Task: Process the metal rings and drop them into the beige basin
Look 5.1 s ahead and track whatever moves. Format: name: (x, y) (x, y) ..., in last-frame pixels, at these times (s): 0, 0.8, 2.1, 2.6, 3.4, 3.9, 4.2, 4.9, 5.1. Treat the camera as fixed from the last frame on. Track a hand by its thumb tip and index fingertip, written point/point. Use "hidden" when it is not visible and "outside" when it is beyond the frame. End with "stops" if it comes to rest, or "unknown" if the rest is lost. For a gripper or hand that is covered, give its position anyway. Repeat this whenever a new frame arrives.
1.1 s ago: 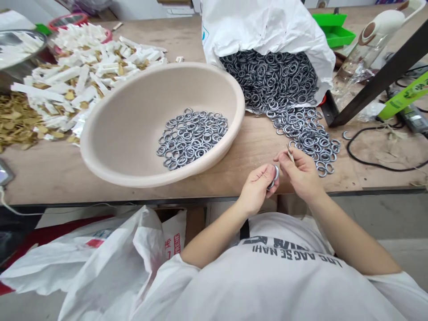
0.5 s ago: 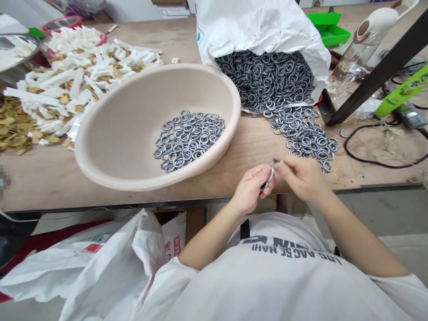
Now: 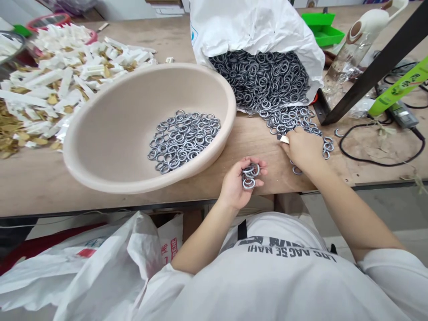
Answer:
small craft knife with pale handle: (284, 139) (283, 159) (273, 171) (283, 140) (280, 171) (285, 145) (269, 122) (286, 165) (279, 165)
bunch of silver metal rings: (250, 176) (266, 166) (264, 174) (250, 174) (268, 172) (275, 186) (256, 175) (265, 168) (264, 170)
left hand: (252, 159)/(256, 162) (269, 153)/(269, 165) (263, 159)/(265, 178) (252, 152)/(258, 157) (269, 159)/(268, 174) (274, 172)/(271, 189) (259, 160)/(265, 162) (262, 154)/(267, 163) (266, 157)/(266, 170)
right hand: (282, 142)/(288, 140) (271, 157)/(271, 163) (272, 169)/(279, 179) (274, 145)/(279, 150) (274, 174)/(281, 181) (280, 147)/(288, 159) (263, 125)/(270, 120) (266, 167)/(271, 166) (263, 172)/(265, 160)

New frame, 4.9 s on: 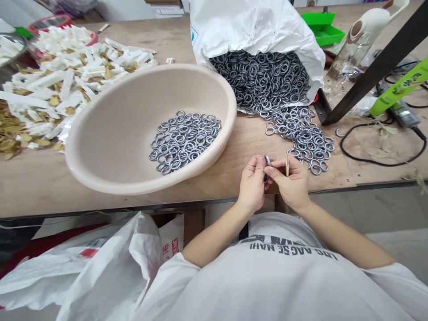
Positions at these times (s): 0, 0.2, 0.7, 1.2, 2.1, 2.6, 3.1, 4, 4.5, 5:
small craft knife with pale handle: (287, 166) (280, 166) (278, 169) (275, 170) (281, 159) (273, 168) (280, 132) (289, 157) (291, 144) (279, 165)
bunch of silver metal rings: (266, 169) (266, 171) (265, 173) (265, 173) (267, 168) (261, 174) (255, 178) (269, 173) (266, 176) (264, 176)
left hand: (263, 155)/(268, 164) (267, 158)/(268, 171) (266, 155)/(267, 174) (269, 157)/(268, 175) (269, 157)/(271, 167) (267, 155)/(266, 167) (262, 162)/(264, 170) (277, 159)/(278, 161) (275, 157)/(273, 171) (272, 158)/(270, 173)
right hand: (267, 168)/(272, 167) (264, 173)/(266, 161) (272, 170)/(278, 175) (271, 169)/(282, 179) (270, 161)/(272, 159) (269, 174)/(274, 176) (273, 137)/(278, 134) (275, 162)/(269, 164) (280, 148)/(273, 152) (272, 169)/(284, 179)

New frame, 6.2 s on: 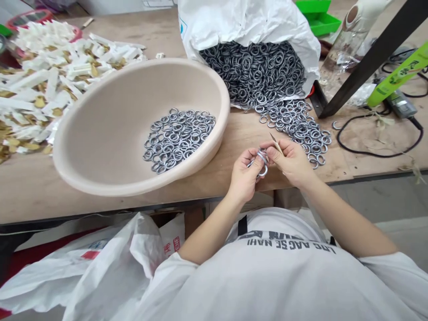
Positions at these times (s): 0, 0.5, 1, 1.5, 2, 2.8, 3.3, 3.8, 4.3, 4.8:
small craft knife with pale handle: (277, 145) (276, 159) (278, 167) (277, 169) (285, 141) (199, 104) (274, 94) (276, 123) (281, 132) (284, 138)
bunch of silver metal rings: (261, 164) (261, 167) (261, 171) (263, 173) (262, 175) hidden hidden hidden hidden hidden
bunch of silver metal rings: hidden hidden hidden hidden hidden hidden hidden hidden (251, 143) (262, 149)
left hand: (266, 154)/(263, 156) (267, 157)/(266, 162) (270, 161)/(267, 170) (273, 162)/(270, 170) (276, 168)/(272, 176) (185, 131)/(171, 114) (176, 139)/(191, 127) (261, 134)/(264, 119) (253, 147)/(256, 132) (262, 148)/(264, 147)
right hand: (265, 151)/(262, 150) (264, 158)/(260, 150) (272, 173)/(283, 175) (271, 174)/(287, 179) (280, 146)/(280, 152) (175, 101)/(182, 109) (270, 100)/(269, 104) (274, 125)/(266, 117) (275, 132)/(267, 126) (277, 141)/(274, 139)

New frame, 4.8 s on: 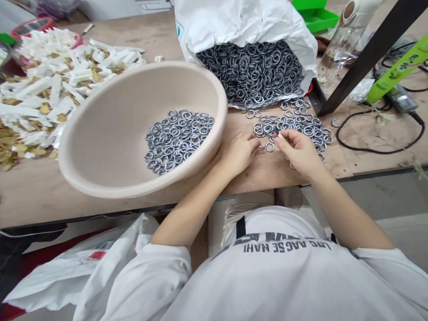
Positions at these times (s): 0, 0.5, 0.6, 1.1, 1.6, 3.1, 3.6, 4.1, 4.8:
small craft knife with pale handle: (282, 137) (277, 150) (278, 150) (273, 163) (268, 146) (263, 166) (258, 160) (260, 121) (272, 144)
bunch of silver metal rings: (260, 148) (268, 159) (268, 160) (263, 157) (254, 171) (254, 164) (250, 162) (240, 162) (257, 154)
left hand: (260, 148)/(262, 146) (270, 149)/(269, 165) (270, 149)/(269, 168) (264, 148)/(260, 169) (254, 166)/(260, 166) (255, 150)/(253, 172) (253, 152)/(253, 175) (241, 154)/(245, 147) (255, 144)/(260, 153)
right hand: (274, 140)/(272, 138) (268, 156)/(268, 151) (269, 154)/(267, 151) (266, 170)/(275, 175) (266, 150)/(272, 148) (258, 171)/(267, 175) (259, 155)/(265, 164) (255, 127)/(259, 123) (258, 143)/(255, 139)

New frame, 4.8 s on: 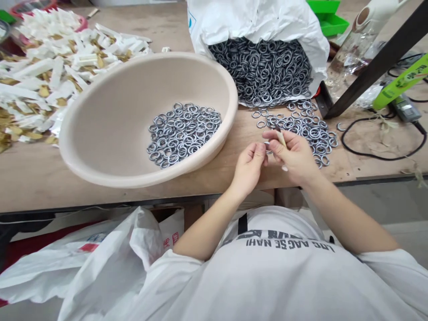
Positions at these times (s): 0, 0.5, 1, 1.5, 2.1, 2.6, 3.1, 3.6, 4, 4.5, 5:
small craft knife with pale handle: (282, 143) (281, 149) (277, 159) (266, 131) (272, 149) (276, 151) (270, 162) (272, 129) (266, 122) (264, 129) (272, 153)
bunch of silver metal rings: (266, 152) (268, 165) (267, 157) (263, 164) (261, 162) (263, 167) (259, 164) (259, 168) (243, 169) (239, 168) (260, 169)
left hand: (266, 141)/(269, 151) (266, 145)/(268, 166) (267, 143)/(264, 163) (262, 153)/(266, 166) (261, 143)/(268, 162) (263, 150)/(268, 165) (261, 147)/(260, 166) (263, 155)/(263, 174) (243, 150)/(249, 159) (246, 151)/(248, 150) (265, 151)/(265, 165)
right hand: (269, 140)/(264, 136) (269, 149)/(268, 149) (271, 166)/(274, 171) (263, 137)/(269, 132) (260, 150)/(261, 155) (264, 154)/(263, 158) (266, 164)/(271, 171) (263, 132)/(270, 136) (260, 128)/(262, 129) (259, 134)/(262, 139) (263, 159)/(263, 153)

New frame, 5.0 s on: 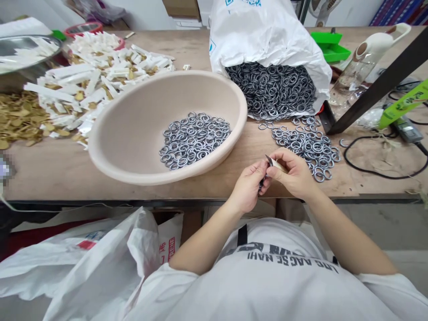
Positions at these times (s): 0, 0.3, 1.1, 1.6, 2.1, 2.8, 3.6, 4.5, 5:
small craft knife with pale handle: (275, 163) (277, 163) (264, 127) (276, 157) (278, 149) (298, 147) (269, 130) (272, 137) (279, 132)
bunch of silver metal rings: (263, 177) (263, 169) (259, 177) (260, 165) (265, 165) (265, 205) hidden hidden hidden
left hand: (269, 160)/(268, 174) (263, 156)/(263, 174) (260, 162)/(263, 173) (260, 151)/(265, 162) (267, 154)/(267, 167) (273, 197)/(274, 211) (259, 212)/(263, 211) (205, 143)/(203, 134) (251, 226)/(261, 223)
right hand: (266, 168)/(267, 163) (272, 164)/(273, 170) (260, 131)/(265, 125) (265, 156)/(267, 165) (271, 150)/(269, 155) (292, 147)/(289, 157) (268, 133)/(271, 127) (272, 140)/(273, 135) (274, 136)/(275, 133)

